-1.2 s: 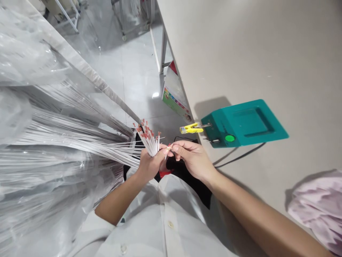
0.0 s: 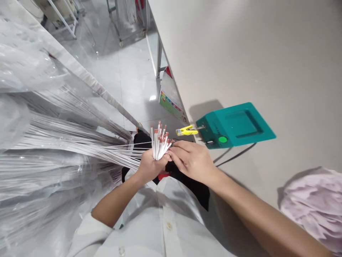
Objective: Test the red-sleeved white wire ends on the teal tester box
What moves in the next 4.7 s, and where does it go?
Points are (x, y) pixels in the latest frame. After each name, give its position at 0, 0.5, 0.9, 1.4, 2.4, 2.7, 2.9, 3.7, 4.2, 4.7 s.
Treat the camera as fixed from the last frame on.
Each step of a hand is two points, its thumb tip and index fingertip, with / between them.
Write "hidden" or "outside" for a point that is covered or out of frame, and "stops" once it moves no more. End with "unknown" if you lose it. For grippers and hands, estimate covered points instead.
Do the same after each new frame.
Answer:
bundle of red-sleeved white wires: (159, 146) (161, 131) (164, 129) (167, 129) (160, 133) (158, 138) (160, 145) (166, 143) (161, 144) (160, 147)
left hand: (171, 155)/(171, 159) (171, 138)/(169, 130) (178, 135)/(175, 128) (180, 137)/(176, 130) (176, 139)/(172, 130) (175, 145)/(172, 133) (178, 154)/(181, 145) (179, 154)/(174, 158) (170, 150)/(171, 147) (171, 156)/(170, 153)
right hand: (172, 153)/(168, 154) (196, 128)/(191, 127) (194, 126)/(198, 132) (193, 127)/(197, 133) (185, 137)/(184, 125) (181, 144)/(174, 145) (176, 148)/(173, 152) (173, 147)/(172, 151) (170, 154)/(166, 155) (170, 150)/(170, 154)

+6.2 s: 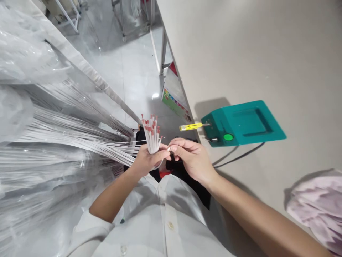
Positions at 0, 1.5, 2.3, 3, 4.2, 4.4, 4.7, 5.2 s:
bundle of red-sleeved white wires: (152, 140) (155, 140) (159, 145) (158, 145) (152, 143) (154, 143) (157, 143) (153, 142)
left hand: (170, 153)/(170, 153) (169, 145)/(169, 147) (172, 150)/(171, 150) (173, 152)/(172, 155) (167, 150)/(169, 152) (169, 151)/(170, 152) (169, 152)/(167, 156) (167, 150)/(167, 154)
right hand: (170, 148)/(169, 150) (183, 146)/(177, 144) (174, 144)/(172, 148) (172, 148)/(167, 150) (180, 148)/(176, 147) (175, 150)/(172, 148) (173, 154)/(169, 151) (175, 149)/(172, 143)

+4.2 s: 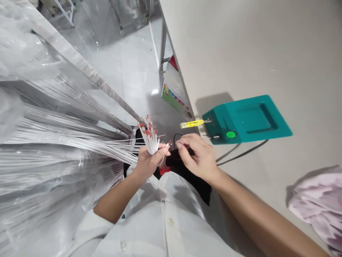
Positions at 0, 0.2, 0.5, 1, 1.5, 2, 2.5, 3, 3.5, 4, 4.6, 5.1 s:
bundle of red-sleeved white wires: (151, 141) (153, 141) (156, 141) (152, 140) (152, 140) (153, 142) (157, 143) (160, 149) (158, 147) (155, 148) (156, 131) (156, 126)
left hand: (166, 148)/(168, 151) (169, 149)/(169, 150) (168, 151)/(167, 154) (166, 148)/(166, 152) (168, 148)/(167, 155) (170, 153)/(170, 156) (172, 154)/(171, 158) (172, 156)/(170, 146) (172, 155)/(173, 149) (171, 154)/(170, 145) (172, 140)/(172, 130) (174, 134)/(173, 125)
right hand: (179, 146)/(176, 145) (175, 148)/(172, 146) (173, 152)/(169, 150) (174, 147)/(171, 141) (177, 144)/(174, 145) (173, 147)/(171, 151) (175, 150)/(170, 152) (173, 149)/(174, 157) (175, 152)/(170, 151) (172, 153)/(175, 159) (194, 136)/(191, 129) (225, 141)/(217, 102)

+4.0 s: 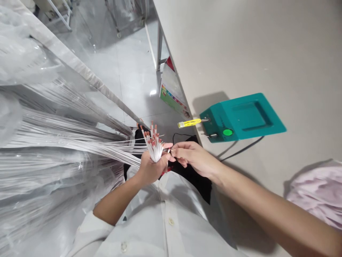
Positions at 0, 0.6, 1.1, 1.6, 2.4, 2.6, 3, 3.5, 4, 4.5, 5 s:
bundle of red-sleeved white wires: (154, 148) (154, 132) (155, 127) (153, 127) (159, 127) (157, 123) (158, 123) (161, 126) (159, 127) (152, 128) (159, 139)
teal tester box: (242, 119) (242, 119) (239, 116) (231, 126) (241, 127) stops
left hand: (170, 154)/(169, 145) (170, 140)/(171, 130) (172, 134)/(171, 124) (170, 135)/(169, 125) (174, 134)/(173, 124) (174, 130)/(172, 120) (176, 129)/(173, 120) (178, 132)/(175, 123) (176, 133)/(175, 123) (169, 136)/(169, 125) (177, 158)/(182, 140)
right hand: (171, 152)/(174, 158) (192, 135)/(188, 128) (222, 139)/(212, 101) (209, 147)/(205, 114) (197, 126)/(193, 127) (195, 128)/(195, 131) (194, 128)/(198, 129) (195, 127)/(199, 129) (193, 135)/(190, 119) (191, 133)/(184, 128) (176, 149)/(171, 152)

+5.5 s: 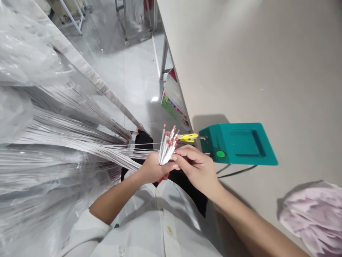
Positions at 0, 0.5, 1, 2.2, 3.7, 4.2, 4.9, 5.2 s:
bundle of red-sleeved white wires: (166, 150) (153, 145) (152, 143) (164, 148) (153, 148) (154, 148) (154, 148) (157, 151)
left hand: (179, 164)/(176, 169) (166, 148)/(169, 151) (168, 151)/(169, 149) (171, 161)/(168, 168) (170, 160)/(171, 165) (171, 158)/(172, 163) (170, 157)/(169, 165) (170, 159)/(171, 167)
right hand: (174, 156)/(171, 155) (176, 155)/(174, 158) (173, 155)/(172, 157) (182, 162)/(176, 154) (171, 158)/(169, 159) (174, 155)/(172, 158) (175, 159)/(169, 148) (173, 158)/(170, 162)

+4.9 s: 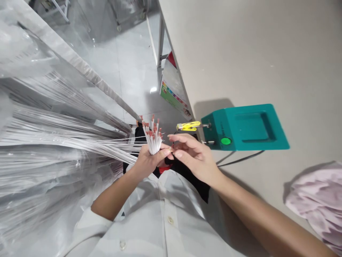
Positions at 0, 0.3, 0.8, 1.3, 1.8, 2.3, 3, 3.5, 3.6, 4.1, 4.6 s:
bundle of red-sleeved white wires: (153, 141) (157, 144) (155, 143) (161, 145) (163, 147) (160, 130) (169, 123) (170, 125) (169, 125) (155, 132) (160, 139)
left hand: (171, 149)/(170, 156) (171, 150)/(172, 159) (168, 146)/(170, 153) (169, 150)/(171, 149) (168, 151)/(170, 151) (173, 140)/(172, 130) (179, 133)/(177, 127) (177, 134)/(175, 129) (176, 134)/(174, 131) (172, 142)/(171, 130) (173, 151)/(173, 140)
right hand: (175, 150)/(169, 139) (174, 149)/(171, 154) (179, 151)/(176, 150) (177, 148)/(173, 150) (174, 150)/(174, 156) (202, 129)/(194, 120) (205, 125)/(200, 132) (192, 132)/(188, 117) (191, 132)/(188, 117) (178, 144)/(172, 140) (174, 145)/(170, 147)

